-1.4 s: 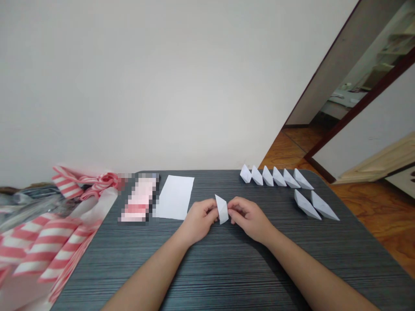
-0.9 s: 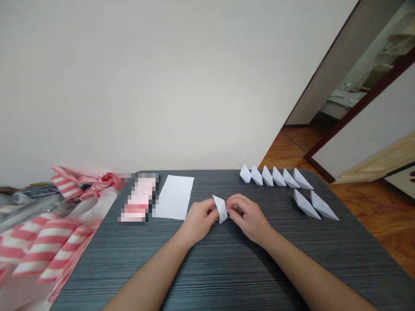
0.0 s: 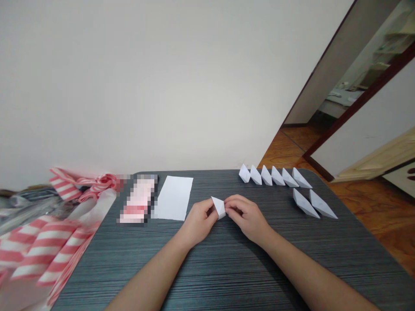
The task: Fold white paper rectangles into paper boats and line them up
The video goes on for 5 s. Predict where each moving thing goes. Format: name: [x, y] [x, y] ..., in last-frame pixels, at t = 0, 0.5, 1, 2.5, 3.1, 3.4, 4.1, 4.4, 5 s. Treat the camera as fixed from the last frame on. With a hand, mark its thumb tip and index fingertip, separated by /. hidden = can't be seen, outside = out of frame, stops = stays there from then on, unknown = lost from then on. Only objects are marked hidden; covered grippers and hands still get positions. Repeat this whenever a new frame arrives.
white paper boat: [219, 208] [220, 208] [220, 209] [225, 210] [237, 187] [279, 189] [294, 204] stops
left hand: [220, 210]/[222, 215] [222, 210]/[221, 215] [222, 211]/[222, 215] [219, 211]/[226, 210] [222, 211]/[221, 217] [221, 212]/[220, 218] [220, 212]/[220, 218] [220, 212]/[220, 217] [193, 196]/[183, 188]
right hand: [230, 209]/[225, 213] [230, 208]/[225, 212] [229, 209]/[225, 212] [234, 209]/[227, 208] [253, 196]/[248, 193] [296, 206]/[289, 202] [304, 222]/[300, 217] [302, 224]/[301, 214] [236, 230]/[230, 206]

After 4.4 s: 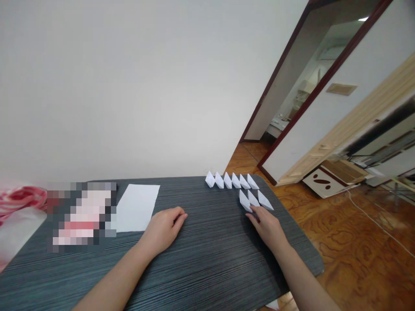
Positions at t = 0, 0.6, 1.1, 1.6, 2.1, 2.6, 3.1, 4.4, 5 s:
white paper sheet: [135, 207] [135, 202] [135, 204] [133, 200] [176, 193] [189, 204] [190, 212] [192, 208] [191, 208]
left hand: [185, 214]/[186, 220] [159, 203]/[148, 195] [153, 202]/[148, 203] [147, 199]/[144, 203] [159, 193]/[161, 197] [176, 201]/[176, 203] [173, 201]/[177, 202] [181, 204]/[182, 202] [181, 205]/[180, 210]
right hand: [250, 216]/[250, 209] [200, 229]/[195, 208] [188, 220]/[183, 204] [189, 219]/[185, 203] [196, 206]/[190, 195] [200, 200]/[201, 204] [203, 202]/[198, 201] [201, 201]/[199, 196] [202, 201]/[199, 196]

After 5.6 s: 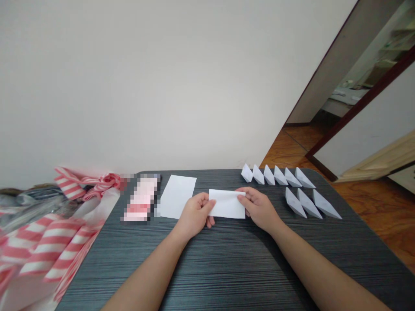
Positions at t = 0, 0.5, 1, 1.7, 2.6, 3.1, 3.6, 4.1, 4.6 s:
white paper sheet: [227, 204] [230, 214] [233, 224] [236, 231] [232, 220] [232, 220] [228, 214] [226, 209] [224, 206]
left hand: [215, 200]/[215, 206] [221, 207]/[220, 213] [223, 214]/[220, 222] [223, 218]/[219, 228] [222, 209]/[221, 216] [222, 210]/[221, 216] [219, 202]/[219, 204] [217, 202]/[218, 208] [214, 198]/[216, 204]
right hand: [239, 197]/[236, 194] [234, 205]/[229, 200] [230, 208]/[226, 210] [228, 207]/[227, 214] [234, 210]/[231, 213] [234, 208]/[231, 213] [236, 205]/[234, 211] [236, 202]/[234, 209] [237, 202]/[239, 214]

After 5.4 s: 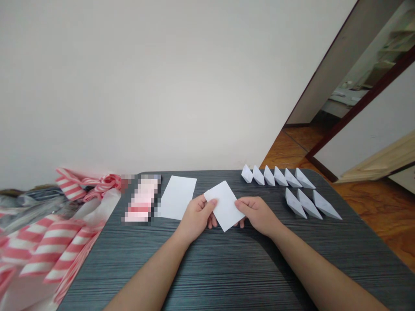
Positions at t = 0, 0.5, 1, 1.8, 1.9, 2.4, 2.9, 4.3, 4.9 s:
white paper sheet: [224, 206] [228, 215] [230, 221] [226, 217] [226, 212] [225, 213] [225, 208] stops
left hand: [216, 199]/[218, 208] [221, 205]/[219, 219] [224, 210]/[222, 226] [221, 204]/[220, 215] [221, 204]/[222, 211] [216, 202]/[220, 200] stops
right hand: [236, 203]/[235, 217] [235, 205]/[241, 217] [236, 201]/[238, 213] [234, 206]/[240, 219] [234, 204]/[240, 218] [236, 205]/[229, 204] [238, 203]/[228, 198] [232, 208]/[229, 210] [234, 204]/[232, 211]

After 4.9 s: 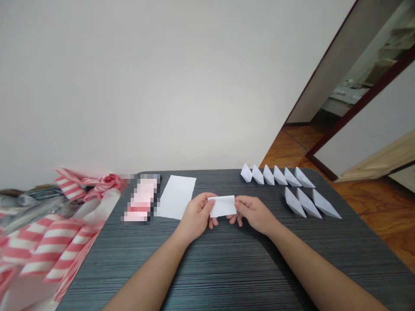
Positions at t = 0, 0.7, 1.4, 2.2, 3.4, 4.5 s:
white paper sheet: [222, 206] [221, 212] [224, 219] [222, 224] [225, 212] [223, 211]
left hand: [216, 199]/[219, 199] [220, 205]/[223, 207] [222, 208]/[224, 216] [223, 208]/[222, 217] [215, 200]/[215, 209] [219, 202]/[221, 202]
right hand: [233, 204]/[231, 210] [230, 210]/[232, 219] [231, 208]/[232, 217] [228, 210]/[229, 219] [236, 201]/[238, 212] [234, 203]/[236, 214]

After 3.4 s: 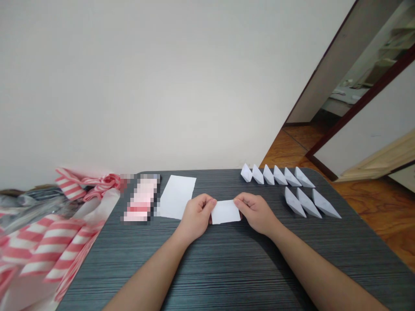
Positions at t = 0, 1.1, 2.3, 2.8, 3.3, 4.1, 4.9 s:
left hand: [216, 200]/[215, 209] [219, 202]/[221, 202] [216, 199]/[219, 203] [222, 206]/[224, 211] [226, 212]/[226, 210] [222, 206]/[223, 211] [222, 207]/[223, 210]
right hand: [236, 201]/[238, 212] [235, 203]/[236, 214] [233, 213]/[227, 200] [231, 210]/[231, 212] [230, 208]/[232, 214] stops

